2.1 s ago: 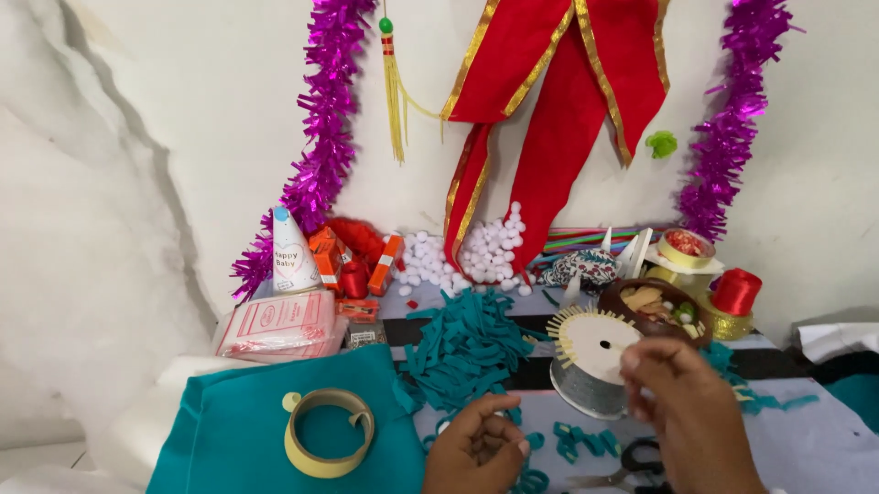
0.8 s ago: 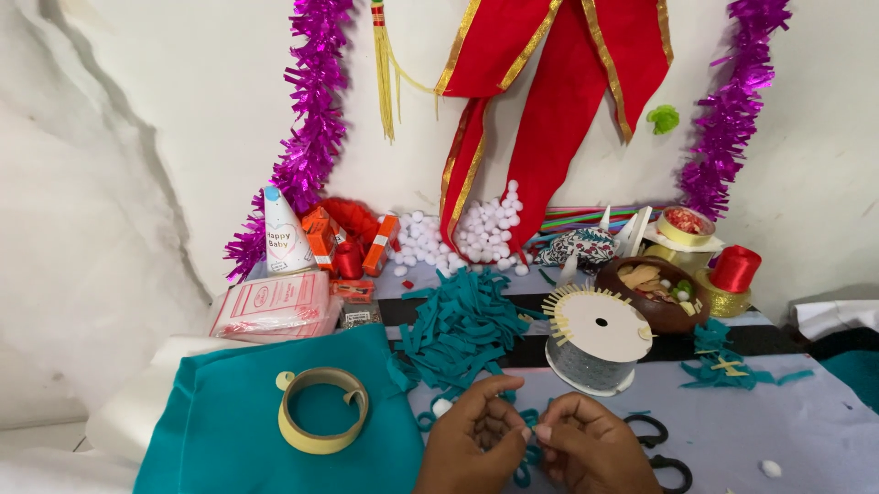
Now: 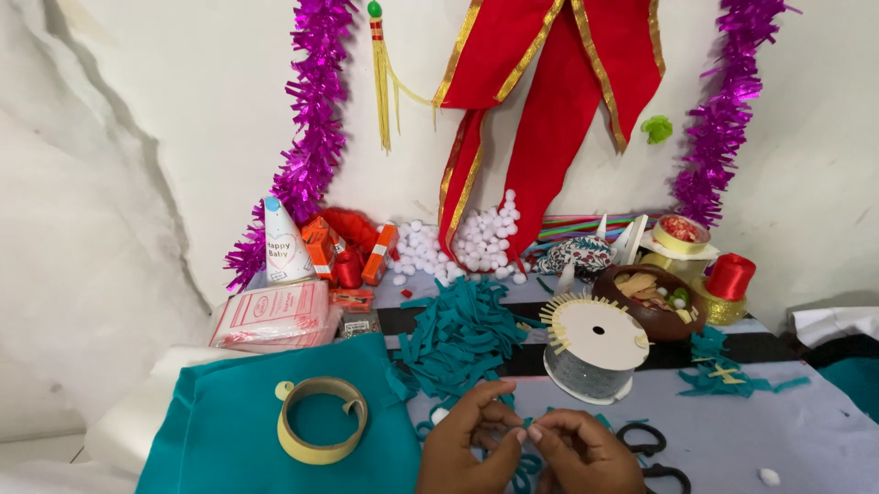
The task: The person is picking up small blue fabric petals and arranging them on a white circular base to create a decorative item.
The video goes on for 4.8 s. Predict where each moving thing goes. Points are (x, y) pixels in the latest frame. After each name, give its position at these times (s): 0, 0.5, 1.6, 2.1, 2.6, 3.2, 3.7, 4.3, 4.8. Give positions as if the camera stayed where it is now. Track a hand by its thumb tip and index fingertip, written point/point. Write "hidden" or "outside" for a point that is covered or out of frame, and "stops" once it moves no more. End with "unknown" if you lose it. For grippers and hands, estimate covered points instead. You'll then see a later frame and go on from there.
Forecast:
teal felt strip: hidden hidden hidden hidden hidden hidden (443, 349) (484, 355) (555, 446)
left hand: (522, 423)/(514, 380) (523, 420)/(515, 375) (520, 428)/(521, 387) (464, 399)/(479, 375) (454, 362)/(462, 332) (451, 352)/(453, 312) (454, 346)/(457, 341) (494, 356)/(502, 347) (548, 435)/(551, 391)
right hand: (533, 426)/(530, 423) (534, 424)/(525, 414) (542, 430)/(535, 407) (597, 420)/(593, 383) (557, 448)/(546, 427) (644, 330)/(640, 321) (644, 309)/(632, 313) (622, 352)/(621, 348) (577, 446)/(576, 394)

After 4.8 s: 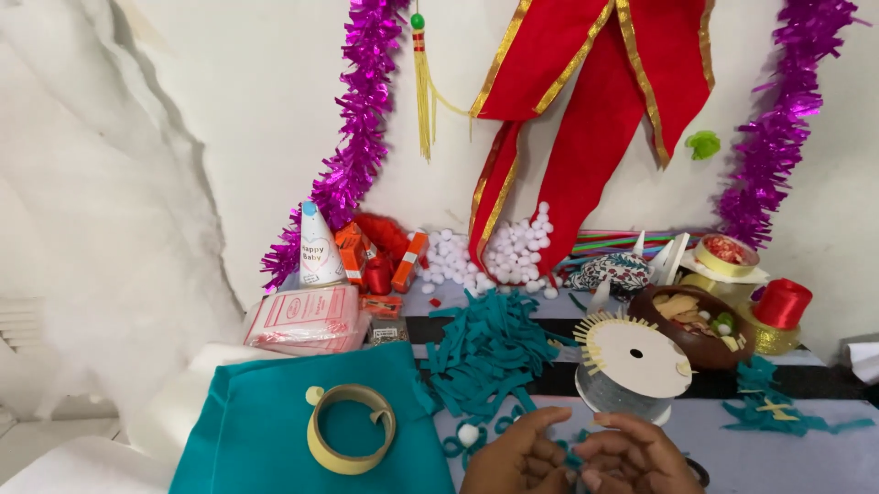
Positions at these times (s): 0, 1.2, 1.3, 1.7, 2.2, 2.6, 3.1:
teal felt strip: (574, 471) (556, 437) (553, 436) (563, 445) (572, 451) (564, 444) (570, 450)
left hand: (567, 459)/(572, 412) (554, 437)/(536, 388) (550, 433)/(535, 389) (557, 439)/(548, 406) (568, 451)/(543, 398) (565, 444)/(518, 390) (578, 449)/(548, 406)
right hand: (597, 472)/(599, 416) outside/(598, 420) (589, 484)/(612, 403) (577, 462)/(618, 397) (596, 464)/(609, 406) (589, 450)/(579, 442) (587, 446)/(581, 438)

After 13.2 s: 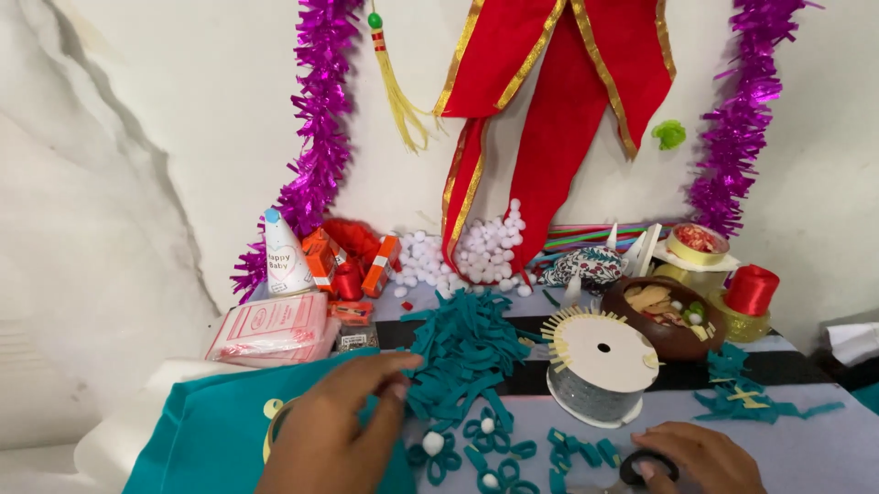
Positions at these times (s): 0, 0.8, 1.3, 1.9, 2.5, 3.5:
black-handled scissors: (632, 482) outside (603, 480) stops
left hand: (396, 403)/(418, 375) (343, 410)/(349, 393) (334, 411)/(336, 393) (342, 413)/(346, 391) (355, 412)/(358, 394) (338, 410)/(346, 386)
right hand: (647, 464)/(636, 434) (629, 457)/(614, 450) (645, 442)/(632, 425) (459, 323)/(449, 280) (490, 313)/(471, 302) (544, 277)/(544, 266)

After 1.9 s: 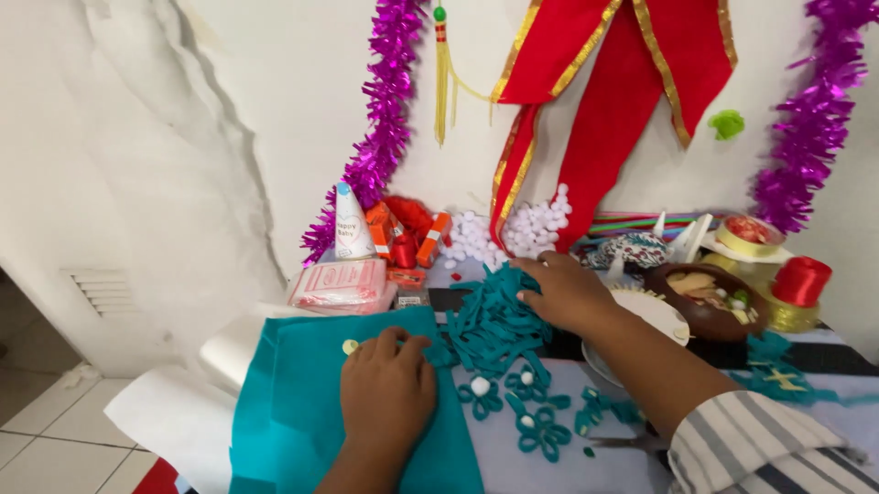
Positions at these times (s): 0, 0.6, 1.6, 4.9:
right hand: (522, 295)/(514, 257) (550, 289)/(531, 279) (607, 254)/(607, 245) (752, 365)/(741, 340)

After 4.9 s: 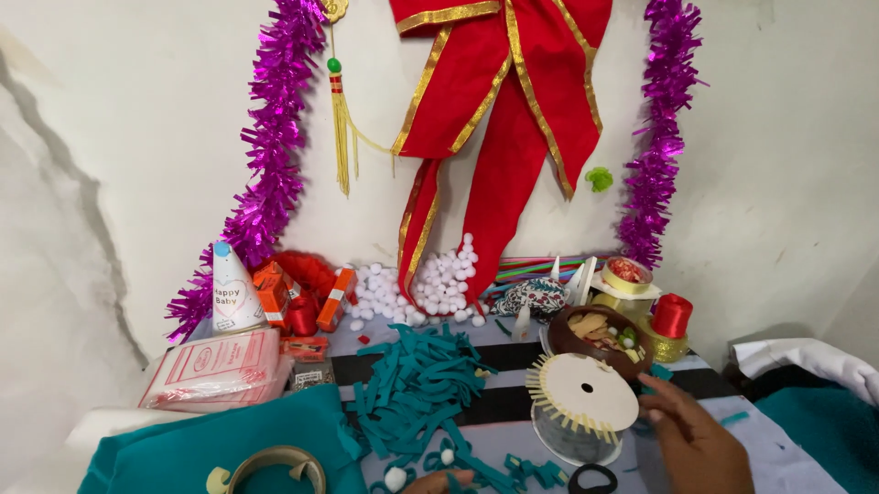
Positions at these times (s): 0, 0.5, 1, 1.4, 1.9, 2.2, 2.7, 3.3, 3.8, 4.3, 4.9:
teal felt strip: hidden hidden outside (474, 486) outside (484, 478) (492, 493) outside outside outside outside
small yellow tape piece: hidden hidden hidden (630, 427) (544, 456) (504, 474) (499, 448) (490, 448) (492, 453) (492, 456) (501, 443)
right hand: (656, 416)/(642, 391) (620, 428)/(620, 449) (638, 423)/(636, 432) (630, 413)/(645, 435) (555, 454)/(547, 465) (512, 474)/outside (502, 464)/(500, 462) outside/(488, 453) outside/(489, 456) outside/(486, 463) outside/(492, 447)

